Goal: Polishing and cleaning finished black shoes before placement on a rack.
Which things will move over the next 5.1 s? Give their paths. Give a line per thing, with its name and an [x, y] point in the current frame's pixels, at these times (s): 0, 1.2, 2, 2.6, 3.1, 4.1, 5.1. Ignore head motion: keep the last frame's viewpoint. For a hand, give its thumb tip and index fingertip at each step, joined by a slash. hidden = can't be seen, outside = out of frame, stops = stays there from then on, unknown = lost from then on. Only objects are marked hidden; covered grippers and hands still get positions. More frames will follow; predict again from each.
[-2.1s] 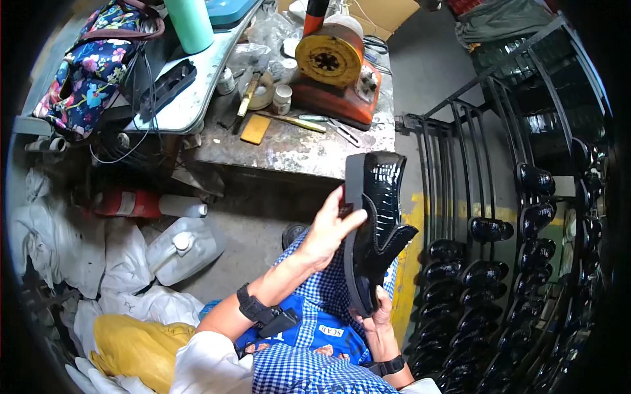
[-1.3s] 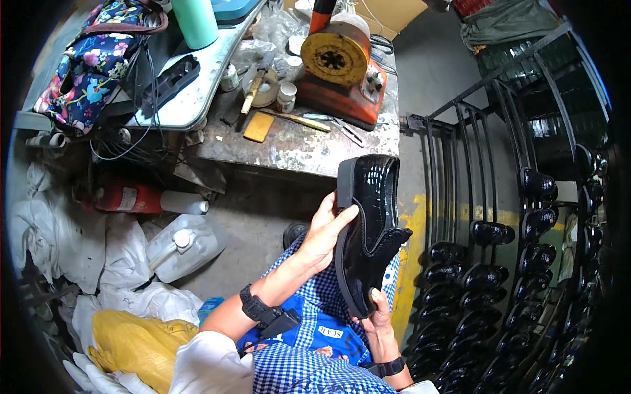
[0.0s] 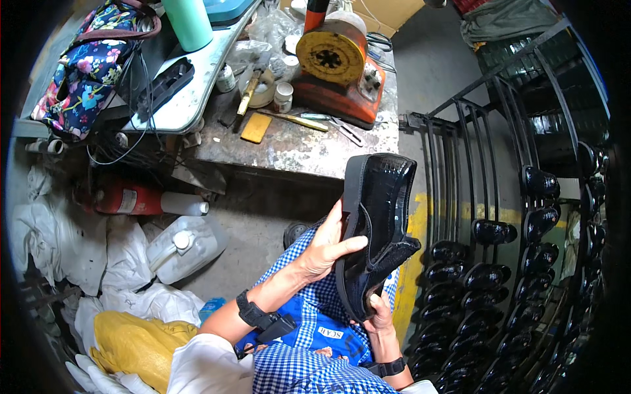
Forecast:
glossy black loafer: [376, 234] [489, 206] stops
glossy black loafer: [494, 231] [494, 231] [485, 236] [444, 205] [427, 90] [423, 45] [430, 190]
left hand: [367, 242]/[362, 193] [349, 231]/[353, 230] [350, 231]/[355, 231] [355, 233]/[361, 233] [355, 235]/[359, 234] [353, 233]/[358, 231] [350, 226]/[356, 223]
right hand: [373, 296]/[357, 282] [478, 217]/[473, 218] [482, 243]/[477, 237] [446, 254]/[432, 244] [450, 142]/[432, 134] [445, 87]/[428, 81] [440, 248]/[459, 240]

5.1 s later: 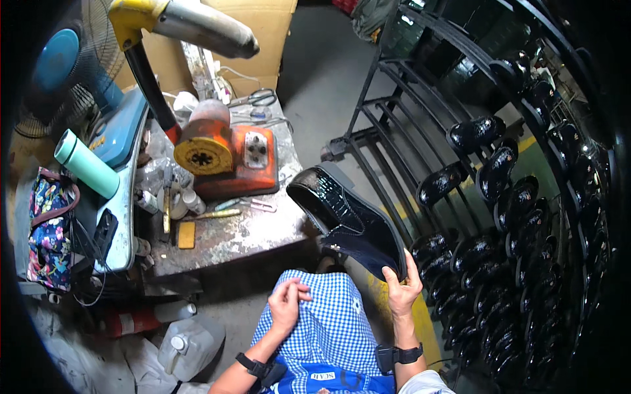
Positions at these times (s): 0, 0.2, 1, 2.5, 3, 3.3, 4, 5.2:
glossy black loafer: [349, 221] [339, 249] [293, 300] [302, 302] [263, 309] [207, 321] [206, 323] [223, 315]
wooden-handled tool with grey tip: [167, 207] [167, 207] [167, 207] [167, 207] [167, 207] [167, 207] [177, 198] [168, 235]
left hand: [294, 286]/[300, 281] [297, 271]/[292, 255] [286, 289]/[291, 283] [295, 279]/[301, 278] [240, 282]/[247, 284] [182, 305]/[184, 300] [182, 314]/[184, 314] [191, 295]/[198, 290]
right hand: [386, 267]/[404, 249] [385, 292]/[401, 271] [308, 311]/[309, 269] [320, 319]/[324, 274] [318, 255]/[317, 233] [221, 247]/[218, 223] [188, 215]/[193, 202] [203, 259]/[191, 245]

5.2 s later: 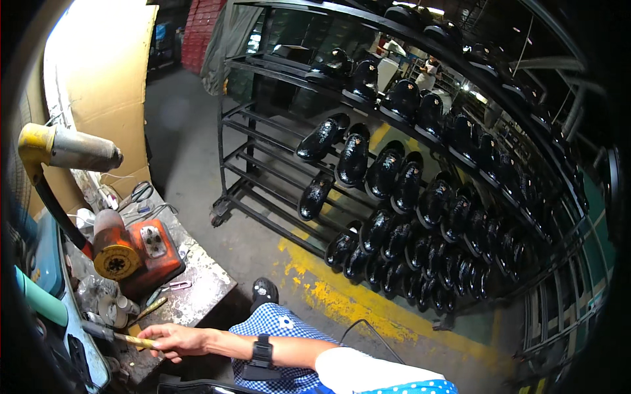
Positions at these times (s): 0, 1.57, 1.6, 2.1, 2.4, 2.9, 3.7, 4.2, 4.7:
glossy black loafer: [202, 388] [254, 348] [256, 348] [256, 346] [255, 347] [256, 344] [251, 344] [256, 346] [312, 293]
wooden-handled tool with grey tip: [120, 337] [288, 335] [289, 335] [272, 334] [282, 336] [289, 335] [277, 335] [324, 297] [353, 304]
left hand: [170, 387]/[174, 382] [227, 334]/[234, 336] [227, 334]/[234, 337] [229, 330]/[236, 330] [228, 332]/[235, 331] [229, 326]/[235, 327] [222, 328]/[225, 328] [209, 331]/[218, 339] [301, 278]/[295, 266]
right hand: [153, 345]/[141, 339] [321, 320]/[309, 316] [327, 320]/[314, 317] [312, 327]/[301, 320] [319, 326]/[308, 321] [329, 329]/[319, 323] [314, 332]/[304, 324] [323, 326]/[323, 327] [340, 327]/[341, 305]

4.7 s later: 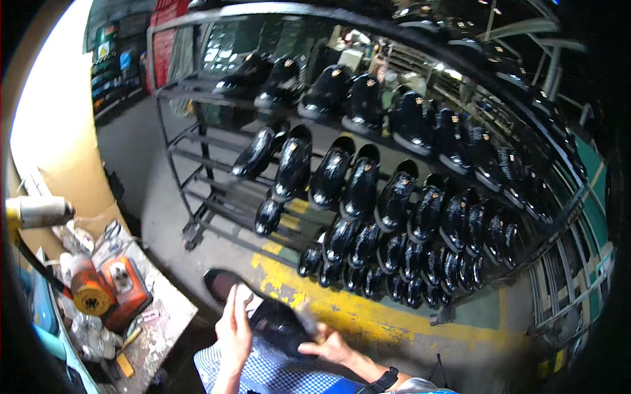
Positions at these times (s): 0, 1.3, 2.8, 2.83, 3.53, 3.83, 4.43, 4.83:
glossy black loafer: [266, 315] [295, 218] stops
glossy black loafer: [338, 239] [339, 235] [127, 251] [123, 251] [96, 238] [93, 236] [98, 236] [101, 234]
wooden-handled tool with grey tip: [310, 325] [351, 249] [179, 239] [174, 237] [134, 222] [129, 223] [133, 226] [138, 228]
left hand: [241, 305]/[238, 292] [256, 345]/[255, 336] [247, 344]/[237, 332] [246, 344]/[237, 334] [248, 345]/[239, 338] [249, 345]/[244, 339] stops
right hand: [302, 348]/[302, 324] [335, 247]/[332, 257] [171, 259]/[177, 269] [166, 257]/[173, 267] [129, 230]/[124, 242] [124, 228]/[118, 241] [132, 230]/[123, 244] [137, 232]/[127, 245]

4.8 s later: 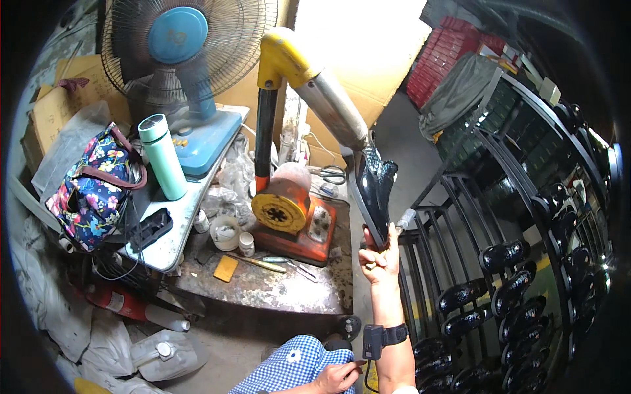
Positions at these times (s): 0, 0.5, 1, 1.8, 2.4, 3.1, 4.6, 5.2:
glossy black loafer: [373, 195] [373, 206] [374, 323] [398, 376] [401, 280] [367, 180] [348, 171] [346, 160]
wooden-handled tool with grey tip: [401, 225] [401, 236] [431, 339] outside [418, 324] [411, 200] [398, 203] [398, 179]
left hand: [356, 373]/[356, 371] [353, 372]/[357, 366] [302, 299]/[316, 294] [349, 332]/[347, 313] [319, 351]/[323, 346] [313, 350]/[318, 345] stops
right hand: [395, 225]/[377, 225] [395, 244]/[376, 243] [401, 364]/[396, 344] outside/[421, 389] [415, 324]/[435, 309] [390, 208]/[408, 199] [380, 204]/[399, 193] [374, 188]/[393, 178]

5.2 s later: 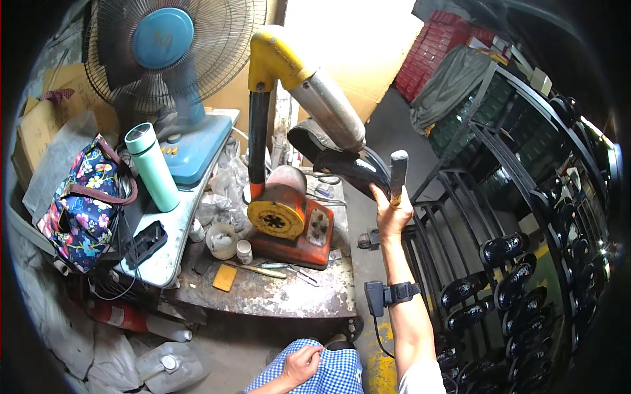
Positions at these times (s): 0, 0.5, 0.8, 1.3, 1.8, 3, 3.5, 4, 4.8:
glossy black loafer: [343, 161] [360, 215] [396, 295] [470, 359] [474, 341] stops
glossy black loafer: [480, 368] [480, 368] [480, 368] [480, 368] [477, 371] [428, 355] [375, 366] [391, 367] [466, 365]
wooden-handled tool with grey tip: [397, 178] [406, 270] [449, 341] outside [461, 393] [425, 387] [414, 393] outside outside
left hand: [318, 353]/[320, 349] [316, 353]/[319, 350] [310, 350]/[315, 348] [315, 350]/[321, 348] [314, 348]/[321, 346] [318, 351]/[324, 350] [346, 339]/[348, 323] [357, 348]/[367, 339] [370, 373]/[374, 371]
right hand: [373, 188]/[392, 177] [395, 257]/[415, 244] [415, 335]/[430, 324] [452, 383]/[444, 387] [463, 378]/[449, 383] outside/[401, 391] outside/[408, 384] outside outside

